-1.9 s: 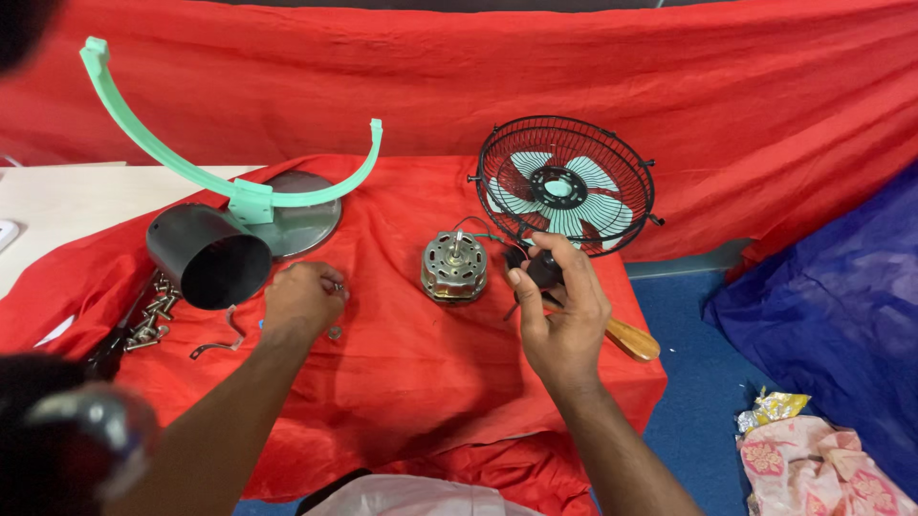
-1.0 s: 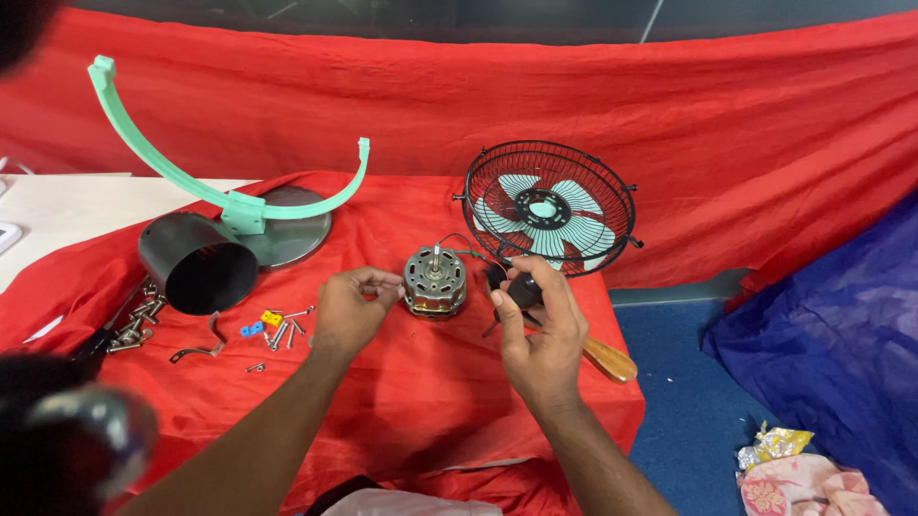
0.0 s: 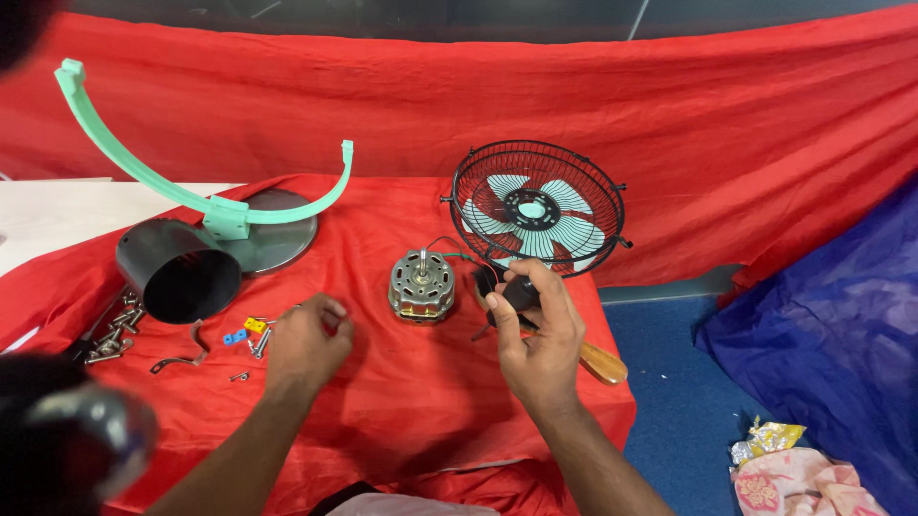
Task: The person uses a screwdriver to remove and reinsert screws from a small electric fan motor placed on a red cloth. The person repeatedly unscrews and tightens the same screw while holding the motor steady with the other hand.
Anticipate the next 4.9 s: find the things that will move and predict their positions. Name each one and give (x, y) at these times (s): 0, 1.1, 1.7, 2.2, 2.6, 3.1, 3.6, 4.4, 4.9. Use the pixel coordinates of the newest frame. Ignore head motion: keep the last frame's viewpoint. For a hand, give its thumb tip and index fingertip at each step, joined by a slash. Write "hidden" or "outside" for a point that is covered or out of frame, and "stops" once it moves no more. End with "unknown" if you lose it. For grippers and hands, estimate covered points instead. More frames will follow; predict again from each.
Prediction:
left hand: (346, 325)/(337, 317) (309, 302)/(309, 296) (317, 309)/(317, 304) (363, 299)/(370, 294) (376, 303)/(384, 301) (384, 319)/(389, 314) (381, 313)/(390, 310) (390, 321)/(392, 312) (385, 276)/(388, 308)

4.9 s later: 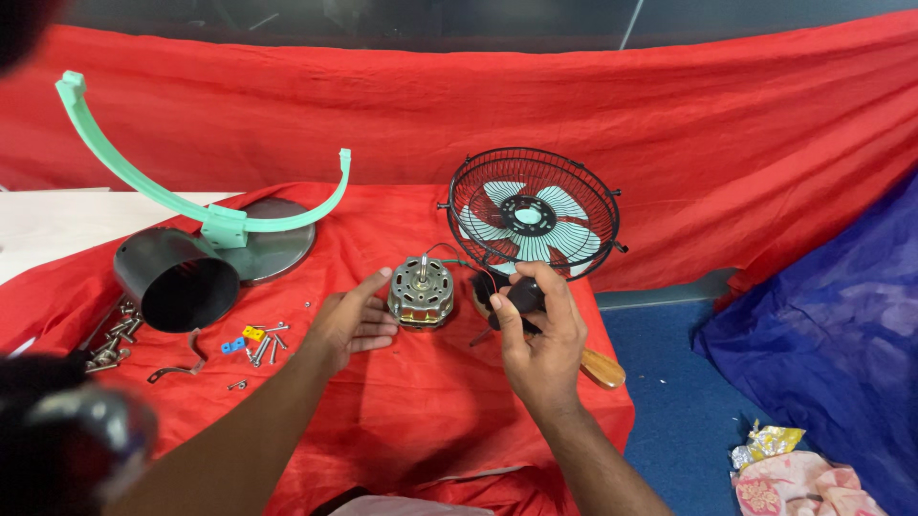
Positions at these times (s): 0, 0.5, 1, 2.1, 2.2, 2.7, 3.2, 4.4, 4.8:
black-handled screwdriver: (521, 301) (497, 281) (440, 233) (400, 232) stops
left hand: (383, 275)/(386, 307) (405, 278)/(396, 309) stops
right hand: (497, 296)/(519, 267) (476, 274)/(490, 234) (425, 224)/(452, 162) (389, 236)/(386, 170) (385, 234)/(383, 170) (398, 222)/(394, 156) (405, 225)/(403, 149) (406, 223)/(396, 156) (401, 225)/(397, 163)

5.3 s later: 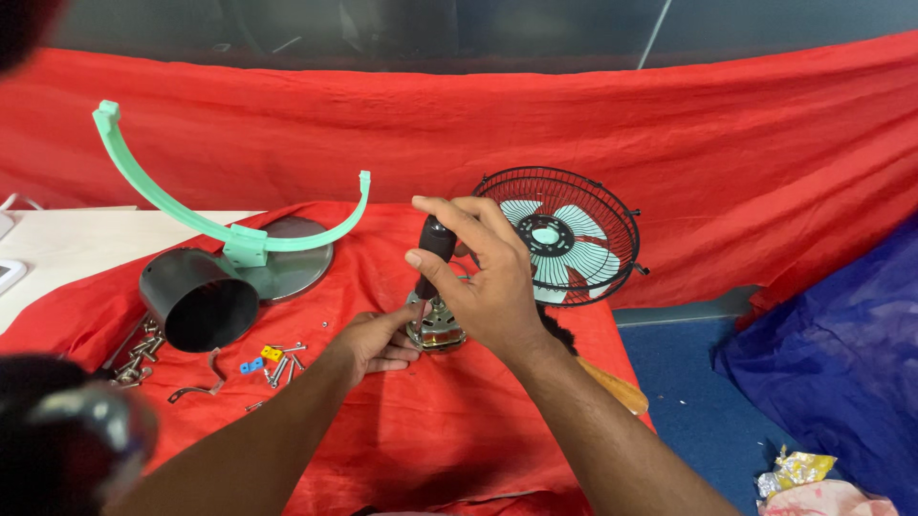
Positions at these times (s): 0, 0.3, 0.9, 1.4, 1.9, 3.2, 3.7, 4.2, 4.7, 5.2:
right hand: (413, 255)/(420, 199) (423, 246)/(412, 180) (427, 247)/(414, 186) (429, 241)/(413, 174) (423, 237)/(408, 174) (421, 242)/(412, 184) (419, 244)/(407, 185) (423, 234)/(408, 182) (418, 238)/(410, 184) (410, 247)/(412, 197)

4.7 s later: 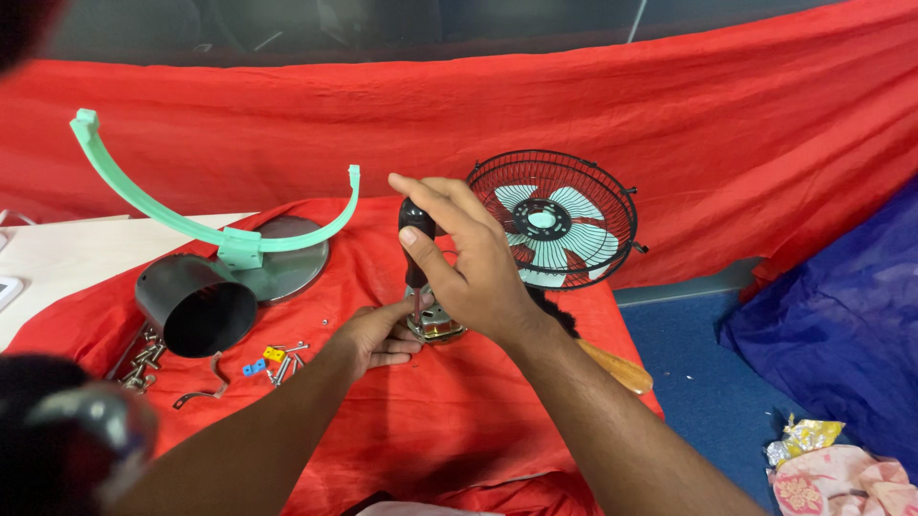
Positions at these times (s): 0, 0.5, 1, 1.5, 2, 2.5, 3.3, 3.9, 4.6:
right hand: (407, 234)/(396, 180) (400, 244)/(399, 192) (404, 240)/(401, 190) (402, 244)/(400, 193) (398, 252)/(388, 196) (401, 246)/(392, 192) (417, 233)/(402, 173) (409, 229)/(395, 166) (410, 240)/(399, 176)

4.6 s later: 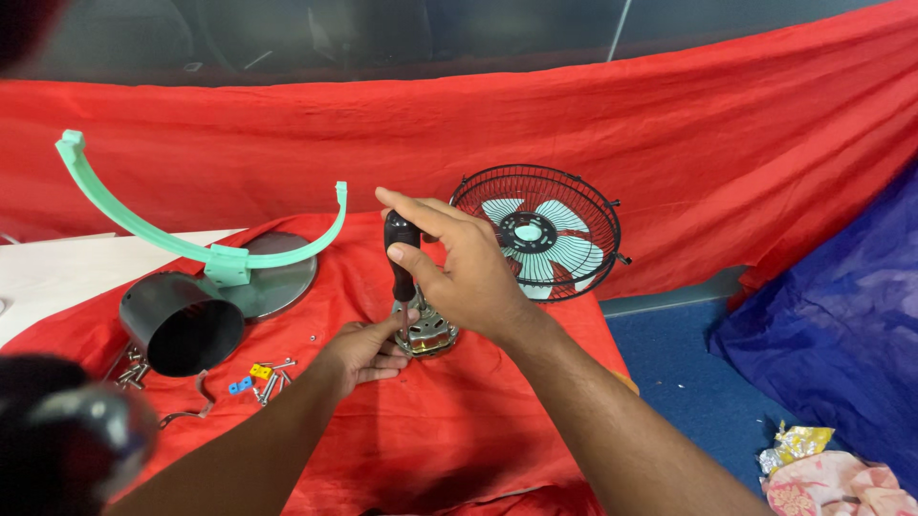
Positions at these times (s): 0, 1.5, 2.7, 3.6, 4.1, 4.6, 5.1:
right hand: (395, 254)/(382, 191) (388, 255)/(369, 196) (382, 261)/(369, 208) (384, 259)/(361, 200) (381, 266)/(360, 208) (379, 265)/(372, 217) (385, 263)/(370, 213)

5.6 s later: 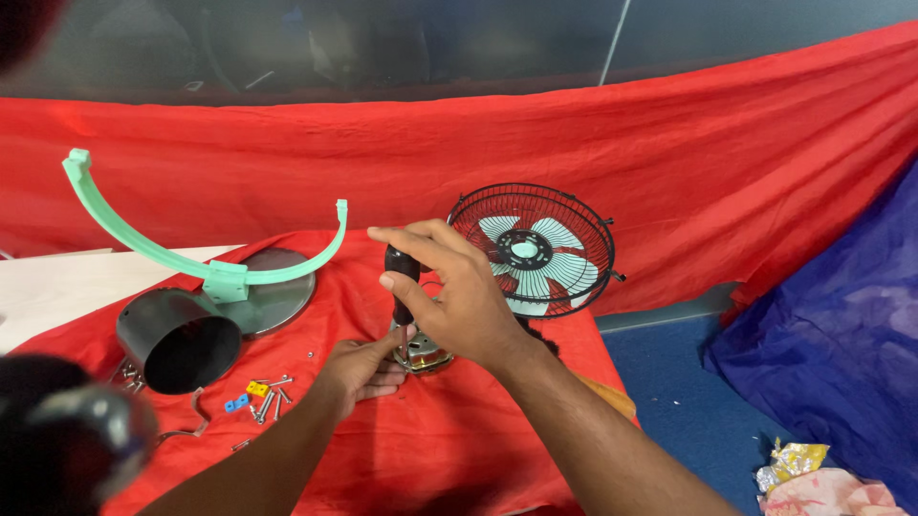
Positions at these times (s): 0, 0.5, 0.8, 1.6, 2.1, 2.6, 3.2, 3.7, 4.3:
right hand: (389, 280)/(376, 231) (386, 279)/(371, 229) (395, 274)/(380, 214) (391, 275)/(379, 229) (396, 268)/(382, 218) (405, 266)/(386, 215) (407, 266)/(377, 216) (407, 266)/(375, 219) (400, 268)/(377, 220)

